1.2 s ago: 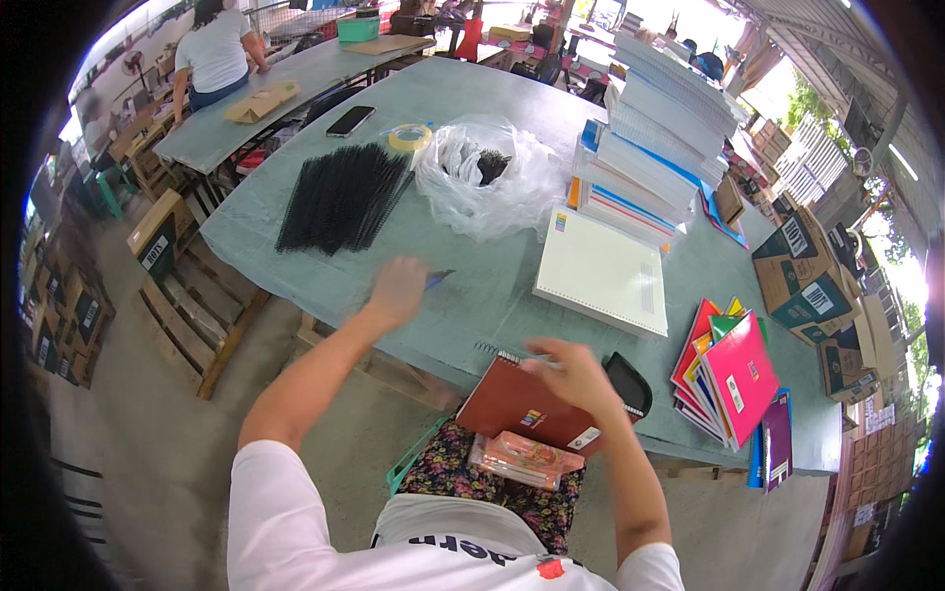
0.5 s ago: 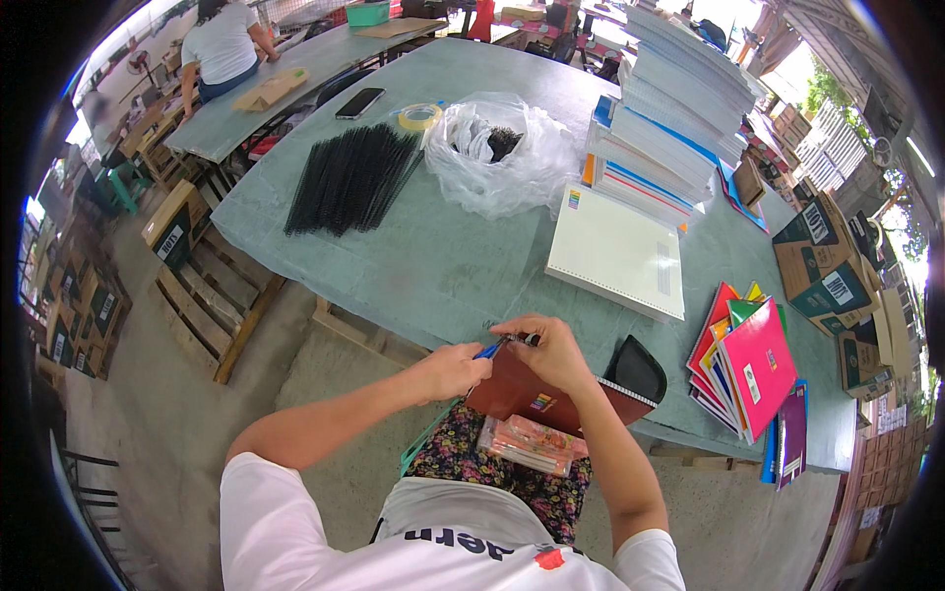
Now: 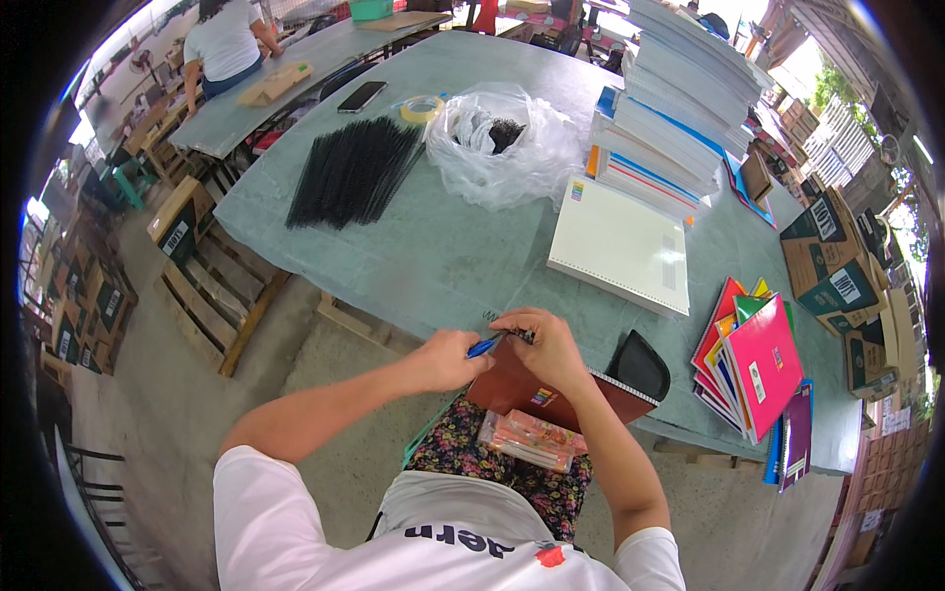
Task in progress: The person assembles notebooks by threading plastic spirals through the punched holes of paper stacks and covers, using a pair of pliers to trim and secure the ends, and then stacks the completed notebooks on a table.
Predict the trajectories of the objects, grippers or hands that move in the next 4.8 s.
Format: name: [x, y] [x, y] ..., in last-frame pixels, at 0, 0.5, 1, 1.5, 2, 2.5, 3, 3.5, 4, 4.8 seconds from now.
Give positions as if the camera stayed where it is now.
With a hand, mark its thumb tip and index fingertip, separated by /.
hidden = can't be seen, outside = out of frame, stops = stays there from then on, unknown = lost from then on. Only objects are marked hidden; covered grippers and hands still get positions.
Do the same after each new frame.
blue-handled pliers: [483, 346] [466, 343] [480, 373] [456, 324] [444, 241] stops
brown spiral notebook: [549, 392] [554, 397] [567, 400] [550, 387] [575, 387] [777, 357] [759, 355] [768, 354] stops
colorful plastic packets: [530, 440] [530, 440] [530, 440] [530, 440] [530, 440] [545, 431] [544, 430] [539, 428] [533, 426] [537, 286]
black spiral offcut: [492, 318] [502, 322] [512, 327] hidden hidden hidden hidden hidden hidden hidden
left hand: [483, 356]/[472, 355] [475, 363]/[466, 355] [492, 362]/[510, 382] [464, 343]/[469, 327] [476, 257]/[476, 233] [518, 442]/[541, 415] [520, 439]/[534, 421] [522, 441]/[532, 424] [506, 437]/[522, 423] [507, 288]/[524, 259]
right hand: [513, 343]/[495, 326] [501, 340]/[484, 327] [508, 342]/[519, 338] [536, 192]/[551, 172] [628, 404]/[631, 385] [785, 403]/[786, 403] [779, 397]/[778, 391] [749, 348]/[765, 327] [618, 355]/[629, 330] [694, 425]/[705, 409]

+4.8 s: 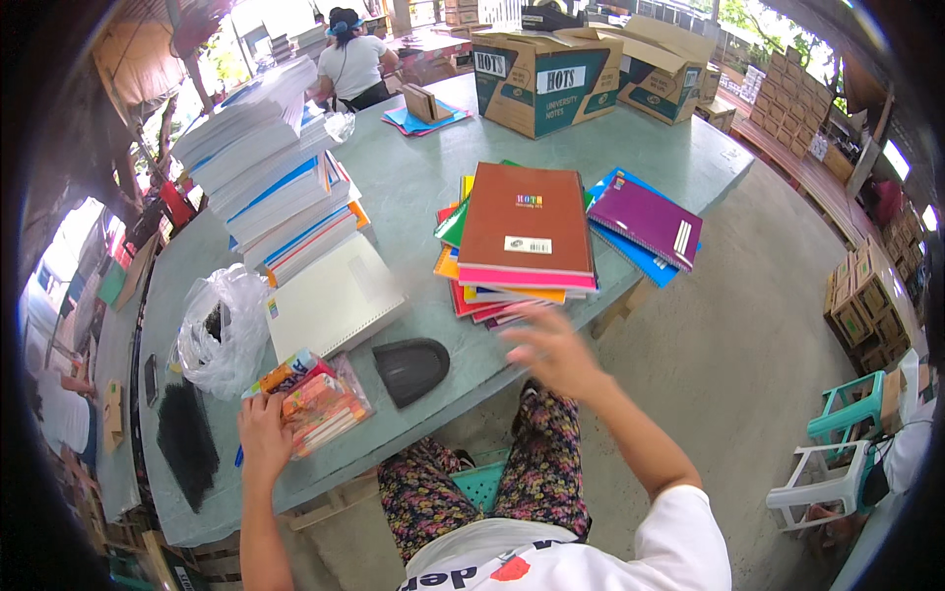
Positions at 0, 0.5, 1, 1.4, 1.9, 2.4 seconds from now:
brown spiral notebook: [527, 220] [527, 220] [527, 220] [582, 216] [573, 214] [574, 180]
bunch of multicolored notebooks: [517, 276] [517, 276] [517, 276] [569, 224] [544, 208] [548, 182]
left hand: [292, 428]/[281, 401] [457, 299]/[457, 269] [467, 245]/[442, 246] [571, 269]/[519, 247] [530, 250]/[502, 249] [565, 203]/[524, 223]
right hand: [511, 358]/[510, 335] [641, 251]/[653, 236] [619, 236]/[629, 221] [629, 234]/[616, 248] [627, 228]/[613, 244] [639, 225]/[624, 234]

